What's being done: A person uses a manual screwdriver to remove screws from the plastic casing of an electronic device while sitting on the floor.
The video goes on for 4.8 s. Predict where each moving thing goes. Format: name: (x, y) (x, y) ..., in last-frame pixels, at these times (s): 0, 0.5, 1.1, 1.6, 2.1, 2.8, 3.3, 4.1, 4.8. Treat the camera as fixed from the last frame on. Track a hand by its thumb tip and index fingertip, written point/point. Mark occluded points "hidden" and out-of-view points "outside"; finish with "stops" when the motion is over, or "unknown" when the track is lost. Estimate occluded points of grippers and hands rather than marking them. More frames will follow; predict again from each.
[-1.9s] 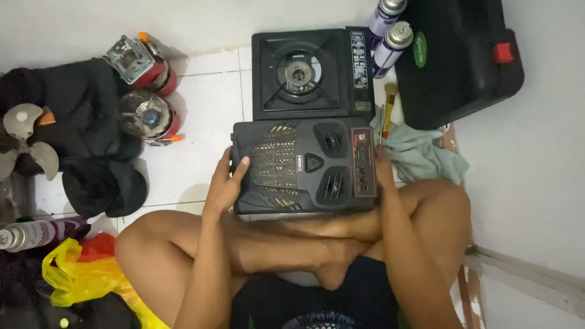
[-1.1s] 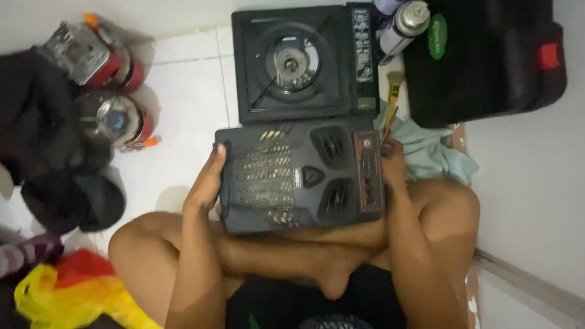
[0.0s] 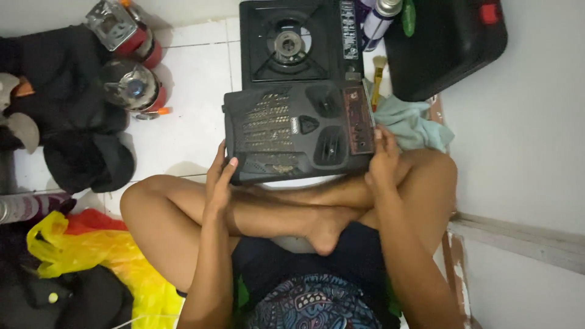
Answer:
black plastic portable speaker: (300, 130) (300, 132) (302, 146) (297, 147) (296, 148) (304, 161) (318, 158) (320, 140) (322, 148)
red-handled screwdriver: (374, 122) (376, 114) (380, 118) (373, 131) hidden hidden (405, 135) (408, 121) (413, 123)
left hand: (235, 156)/(225, 141) (247, 160)/(219, 127) (239, 140)/(222, 124) (240, 154)/(219, 138) (205, 138)/(213, 133) (225, 170)/(231, 162) (250, 178)/(252, 173) (244, 122)/(252, 125) (249, 136)/(247, 133)
right hand: (380, 129)/(380, 122) (389, 128)/(391, 117) (386, 124)/(390, 118) (377, 141)/(376, 130) (374, 141)/(373, 136) (381, 147)/(377, 135) (396, 144)/(406, 140) (398, 136)/(400, 131) (400, 132)/(402, 130)

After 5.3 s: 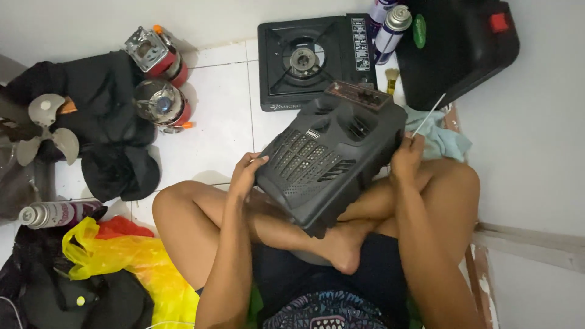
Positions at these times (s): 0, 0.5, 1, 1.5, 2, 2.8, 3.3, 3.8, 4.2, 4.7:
black plastic portable speaker: (330, 155) (317, 160) (321, 158) (321, 154) (307, 158) (300, 156) stops
red-handled screwdriver: (419, 128) (402, 114) (407, 131) (404, 141) (385, 149) (390, 155) (390, 141) (413, 168) (391, 172) (392, 173)
left hand: (266, 156)/(264, 157) (259, 186)/(249, 177) (256, 155)/(253, 152) (256, 134)/(257, 127) (246, 130)/(249, 123) (327, 158)/(319, 131) (325, 162)/(317, 130) (330, 144)/(323, 129) (359, 135)/(353, 116) (357, 132)/(349, 112)
right hand: (409, 137)/(405, 137) (400, 121)/(391, 128) (399, 137)/(396, 142) (398, 159)/(390, 157) (391, 177)/(382, 180) (380, 160)/(385, 153) (384, 157)/(394, 146) (408, 164)/(404, 158) (382, 168)/(389, 167) (382, 167)/(388, 167)

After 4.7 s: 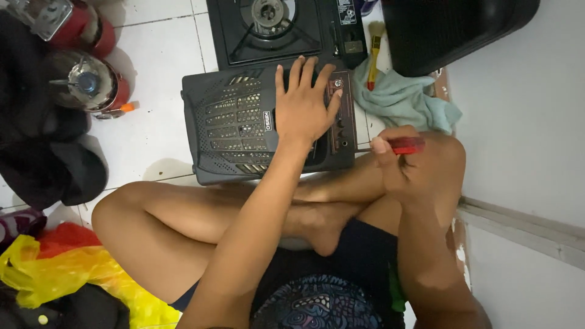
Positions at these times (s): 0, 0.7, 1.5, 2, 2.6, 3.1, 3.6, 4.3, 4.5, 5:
red-handled screwdriver: (386, 147) (381, 146) (373, 145) (367, 145) (372, 158) (369, 156) (365, 154) (362, 148) (374, 139) (366, 141)
left hand: (338, 90)/(327, 65) (339, 88)/(329, 62) (339, 82)/(324, 65) (343, 82)/(323, 62) (343, 78)/(325, 64) (343, 78)/(322, 67) (342, 80)/(321, 65) (344, 72)/(320, 63) (335, 94)/(337, 72) (331, 154)/(335, 141)
right hand: (375, 140)/(381, 139) (368, 144)/(371, 139) (345, 148)/(339, 142) (403, 130)/(384, 129) (383, 154)/(372, 152) (385, 138)/(399, 123) (364, 168)/(368, 141) (361, 157)/(361, 139) (386, 137)/(371, 122) (372, 137)/(375, 125)

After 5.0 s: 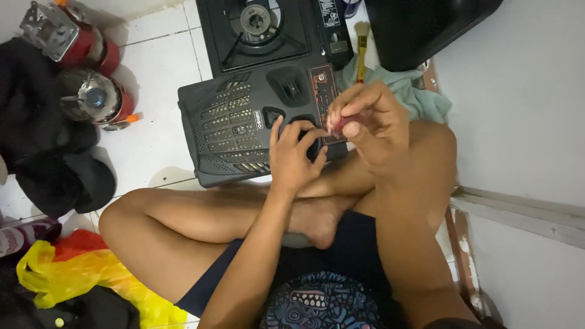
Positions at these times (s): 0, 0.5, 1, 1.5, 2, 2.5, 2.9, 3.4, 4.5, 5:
right hand: (346, 123)/(350, 112) (368, 115)/(357, 111) (341, 126)/(322, 118) (360, 107)/(353, 101) (365, 108)/(366, 102) (368, 96)/(338, 110) (368, 113)/(357, 114) (361, 104)/(359, 100) (354, 119)/(355, 103) (362, 105)/(349, 103)

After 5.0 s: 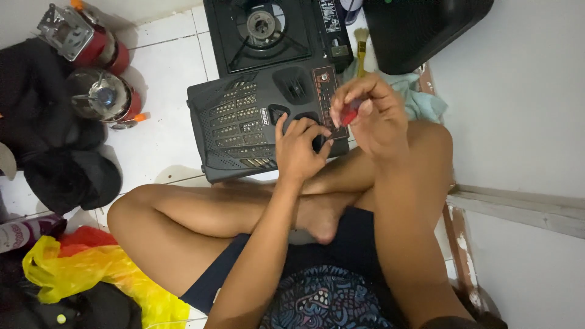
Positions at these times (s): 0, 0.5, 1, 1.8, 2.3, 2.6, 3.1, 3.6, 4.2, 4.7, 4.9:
red-handled screwdriver: (346, 120) (351, 119) (354, 111) (388, 121) (385, 122) (386, 120) (380, 120) (369, 122) (366, 128) (363, 125) (358, 123)
left hand: (329, 142)/(326, 136) (331, 140)/(325, 137) (332, 141)/(326, 136) (313, 124)/(328, 120) (300, 118)/(311, 126) (324, 114)/(334, 125) (343, 144)/(344, 132) stops
right hand: (367, 100)/(353, 99) (375, 94)/(351, 102) (384, 85)/(345, 102) (458, 90)/(418, 100) (449, 89)/(412, 104) (457, 90)/(418, 102) (443, 90)/(406, 104) (384, 95)/(376, 105) (389, 108)/(390, 126) (381, 96)/(380, 115) (364, 104)/(364, 107)

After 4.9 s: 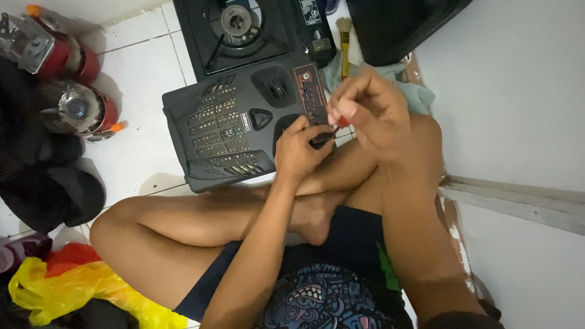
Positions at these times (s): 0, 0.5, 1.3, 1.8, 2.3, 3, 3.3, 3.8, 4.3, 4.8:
red-handled screwdriver: (341, 124) (336, 129) (347, 124) (353, 123) (352, 119) (344, 126) (348, 119) (354, 122) (352, 120) (350, 119)
right hand: (345, 105)/(346, 106) (341, 124)/(343, 102) (363, 108)/(368, 95) (377, 116)/(375, 95) (379, 87)/(353, 97) (351, 123)/(359, 100) (376, 88)/(348, 95) (385, 84)/(350, 101) (381, 81)/(351, 94) (382, 83)/(350, 107)

